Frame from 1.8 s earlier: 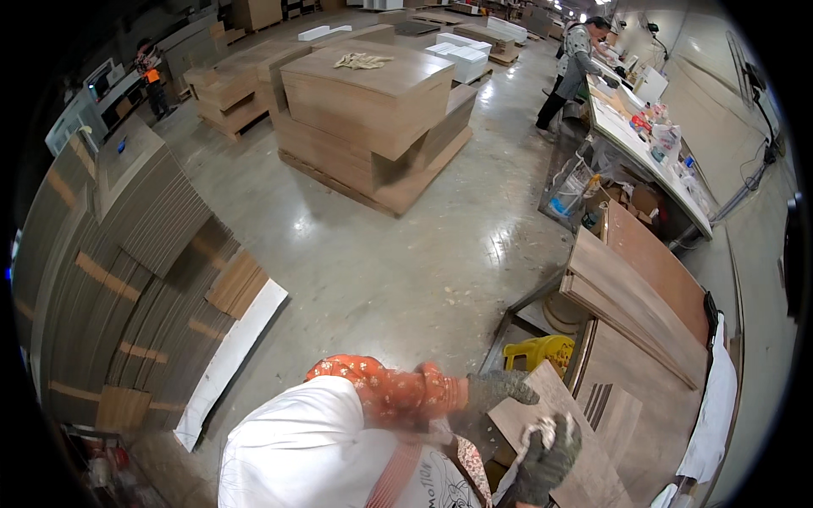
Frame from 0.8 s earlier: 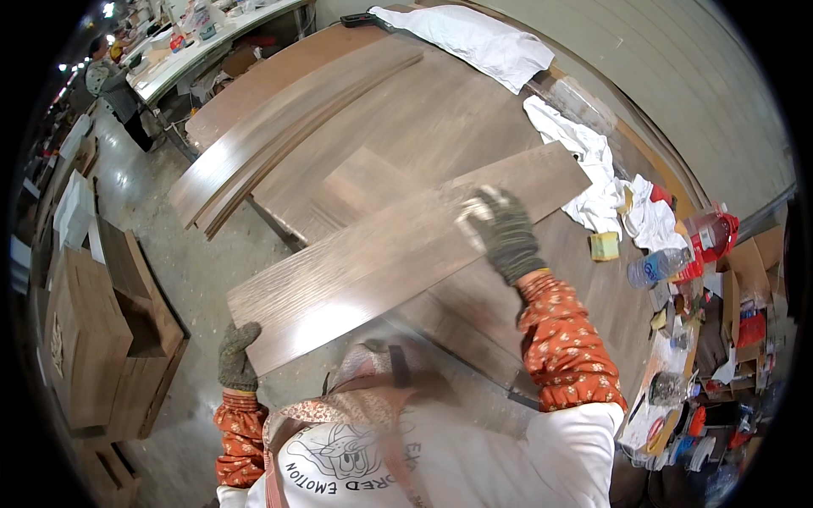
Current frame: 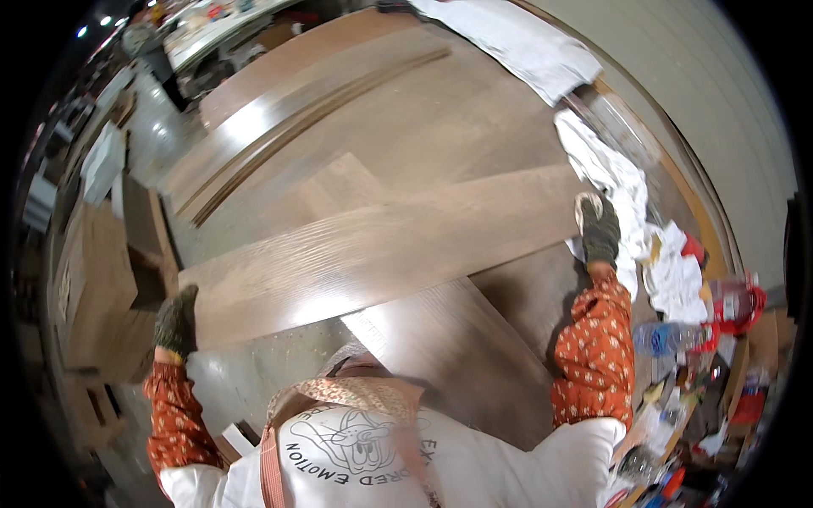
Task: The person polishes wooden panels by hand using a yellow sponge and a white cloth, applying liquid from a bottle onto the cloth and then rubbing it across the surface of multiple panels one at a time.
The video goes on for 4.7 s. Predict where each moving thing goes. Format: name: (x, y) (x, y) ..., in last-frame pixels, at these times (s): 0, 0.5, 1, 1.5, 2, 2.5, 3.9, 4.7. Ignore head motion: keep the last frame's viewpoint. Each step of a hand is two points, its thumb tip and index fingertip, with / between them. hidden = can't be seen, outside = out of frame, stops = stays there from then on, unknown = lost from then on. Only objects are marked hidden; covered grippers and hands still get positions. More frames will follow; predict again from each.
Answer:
long wood-grain panel: (387, 251) (340, 251) (313, 271) (393, 288) (345, 299) (297, 301) (432, 296) (405, 312)
crumpled off-white cloth: (587, 208) (638, 160) (564, 193) (485, 291) (346, 305) (259, 334) (342, 318) hidden
left hand: (189, 307)/(186, 285) (146, 293)/(134, 285) (165, 275)/(154, 265) (221, 273)/(221, 267) (197, 307)/(200, 290) (229, 310)/(241, 292) (197, 272)/(202, 251) (167, 264)/(178, 254)
right hand: (584, 201)/(594, 196) (641, 148)/(643, 141) (570, 186)/(581, 163) (495, 279)/(498, 261) (352, 320)/(341, 291) (268, 334)/(272, 308) (327, 340)/(341, 300) (618, 335)/(620, 296)

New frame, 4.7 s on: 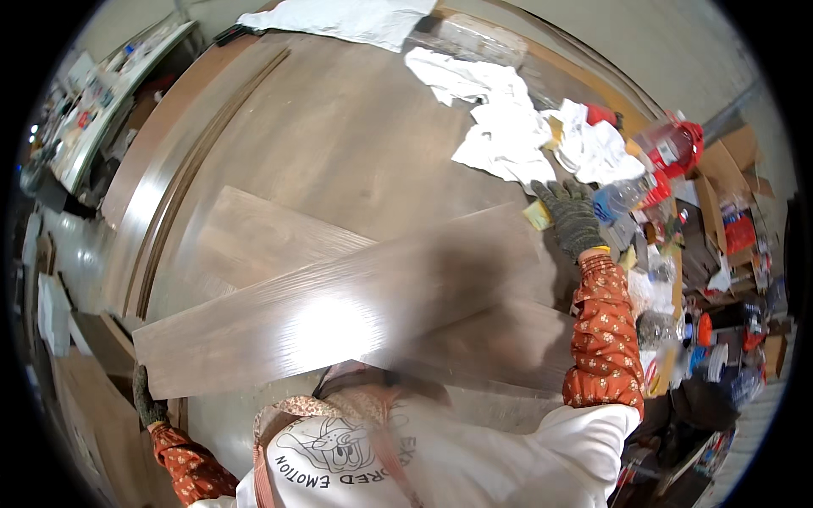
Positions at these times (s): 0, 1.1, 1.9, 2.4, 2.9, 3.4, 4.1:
long wood-grain panel: (356, 302) (313, 321) (343, 287) (340, 273) (349, 262) (338, 270) (340, 262)
yellow sponge: (537, 215) (177, 366) (195, 365) (560, 147) (561, 120) (444, 161) (282, 283)
left hand: (139, 371)/(143, 358) (207, 375)/(201, 345) (209, 396)/(196, 372) (182, 403)/(164, 391) (180, 414)/(160, 401) (172, 413)/(158, 404) (182, 404)/(182, 408)
right hand: (556, 222)/(538, 186) (187, 389)/(160, 361) (221, 376)/(200, 340) (538, 149)/(581, 136) (539, 122)/(569, 112) (442, 183)/(463, 137) (278, 307)/(287, 242)

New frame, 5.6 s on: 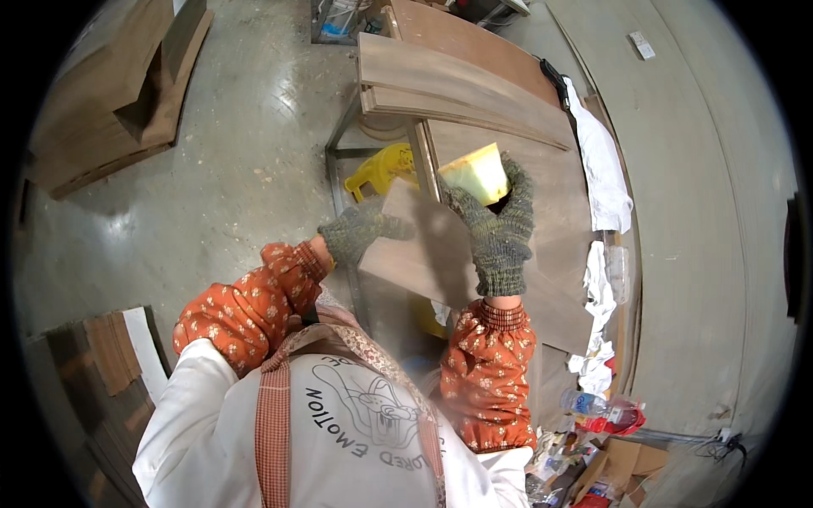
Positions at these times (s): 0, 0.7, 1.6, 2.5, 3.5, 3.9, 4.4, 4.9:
long wood-grain panel: (470, 264) (483, 265) (493, 271) (503, 273) (520, 291) (504, 287) (479, 267) (482, 262)
yellow sponge: (475, 177) (352, 257) (485, 243) (461, 269) (585, 352) (600, 376) (605, 418) (603, 400)
left hand: (398, 233)/(409, 209) (419, 280)/(417, 253) (397, 235)/(406, 217) (411, 178)/(412, 173) (422, 250)/(469, 223) (399, 234)/(448, 239) (387, 189)/(429, 194) (382, 179)/(426, 187)
right hand: (448, 193)/(493, 161) (370, 272)/(370, 222) (447, 258)/(472, 223) (439, 277)/(480, 258) (550, 341)/(571, 339) (572, 362)/(586, 367) (576, 408)/(587, 414) (575, 385)/(588, 385)

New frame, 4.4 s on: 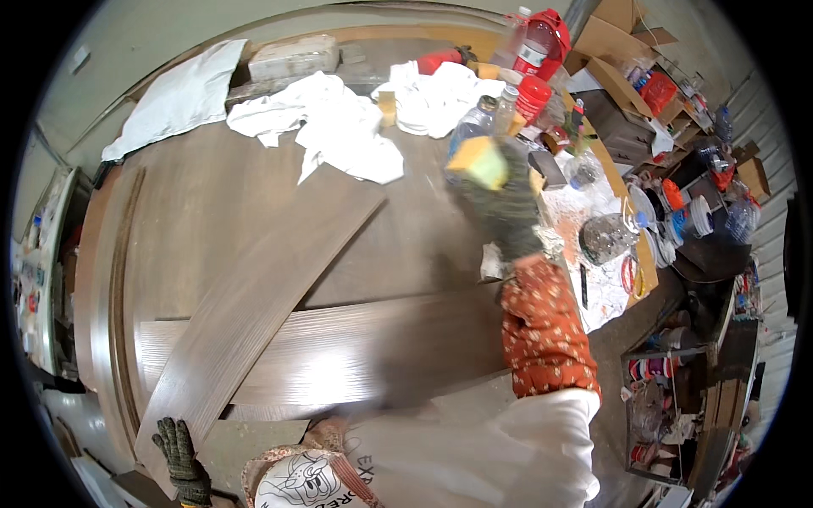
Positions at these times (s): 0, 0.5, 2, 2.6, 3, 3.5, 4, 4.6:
long wood-grain panel: (254, 311) (254, 298) (246, 336) (228, 388) (217, 389) (209, 407) (228, 371) (251, 356)
crumpled off-white cloth: (544, 244) (544, 244) (502, 166) (252, 255) (200, 407) (187, 381) (178, 448) (273, 151)
yellow sponge: (478, 161) (419, 168) hidden (573, 212) stops
left hand: (186, 458)/(179, 423) (184, 448)/(177, 415) (173, 486)/(161, 476) (182, 479)/(176, 456) (185, 470)/(181, 445) (198, 496)/(171, 464) (206, 502)/(173, 469) (201, 502)/(175, 477)
right hand: (465, 180)/(491, 148) (410, 190)/(427, 147) (517, 161)/(513, 140) (265, 258)/(259, 218) (203, 402)/(172, 368) (204, 391)/(177, 371) (180, 441)/(159, 412) (289, 166)/(285, 142)

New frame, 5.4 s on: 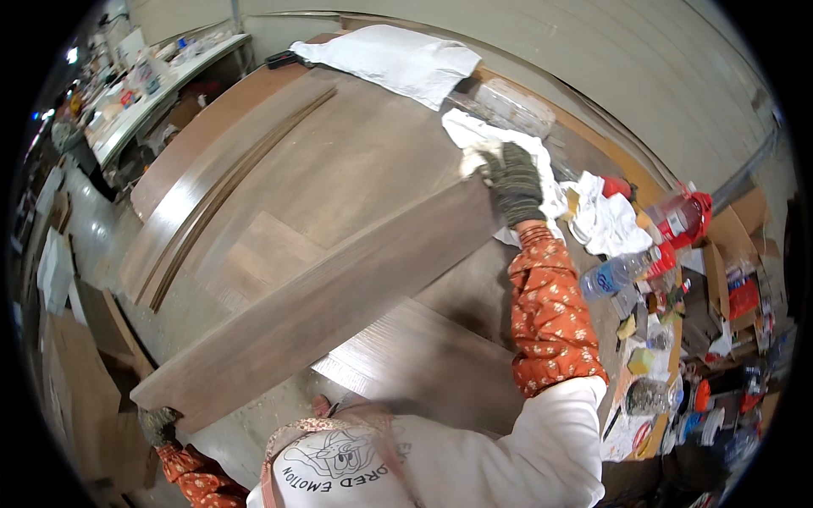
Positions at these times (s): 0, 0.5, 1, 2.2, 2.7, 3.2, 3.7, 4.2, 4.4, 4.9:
long wood-grain panel: (337, 298) (332, 305) (334, 287) (259, 310) (239, 332) (237, 339) (233, 323) (225, 329) (243, 325) (251, 332)
crumpled off-white cloth: (480, 160) (457, 196) (316, 356) (241, 367) (229, 388) (218, 298) (184, 402) (169, 316) (177, 358) (193, 401)
left hand: (172, 409)/(162, 399) (182, 410)/(177, 389) (156, 379)/(145, 347) (183, 352)/(176, 323) (179, 346)/(168, 323) (201, 382)/(199, 353) (225, 357)/(224, 338) (211, 360)/(214, 338) (233, 355)/(228, 338) (229, 362)/(228, 339)
right hand: (478, 171)/(480, 148) (462, 198)/(470, 177) (331, 359)/(299, 335) (262, 380)/(227, 372) (246, 394)/(217, 389) (224, 321)/(211, 288) (180, 395)/(171, 390) (162, 304)/(156, 297) (171, 354)/(162, 339) (195, 393)/(175, 389)

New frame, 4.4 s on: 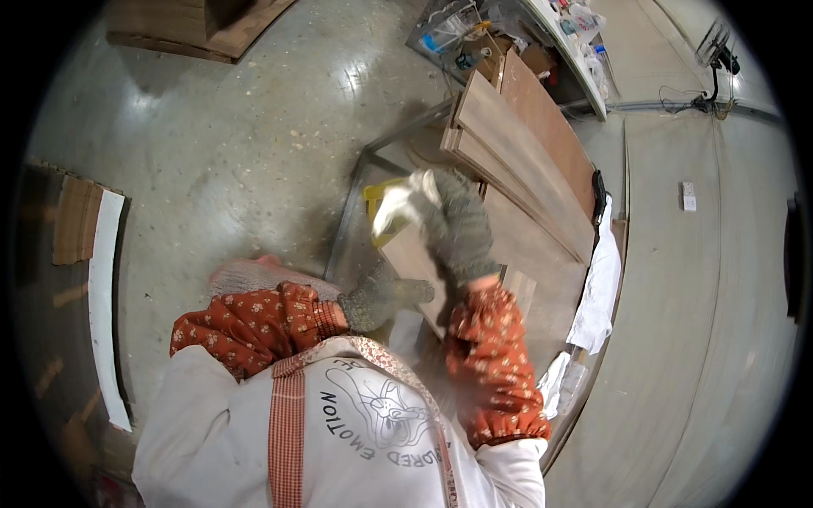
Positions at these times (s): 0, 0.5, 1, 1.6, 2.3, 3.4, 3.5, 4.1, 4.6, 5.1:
long wood-grain panel: (457, 295) (459, 312) (469, 293) (480, 321) (475, 353) (429, 365) (402, 376) (368, 361) stops
crumpled off-white cloth: (406, 203) (378, 263) (514, 195) (387, 270) (479, 248) (519, 381) (510, 407) (464, 470) (465, 493) (470, 479)
left hand: (429, 292)/(427, 262) (430, 298)/(430, 266) (422, 279)/(417, 250) (428, 257)/(437, 241) (426, 286)/(447, 264) (463, 300)/(476, 278) (468, 301)/(473, 286) (517, 255)/(521, 246) (525, 437)/(531, 430) (476, 491)/(488, 488)
right hand: (417, 200)/(426, 174) (390, 263)/(384, 225) (520, 202)/(532, 179) (366, 280)/(373, 245) (483, 273)/(506, 247) (508, 385)/(530, 379) (499, 410)/(521, 408) (473, 480)/(478, 476) (469, 504)/(481, 497) (471, 488)/(474, 479)

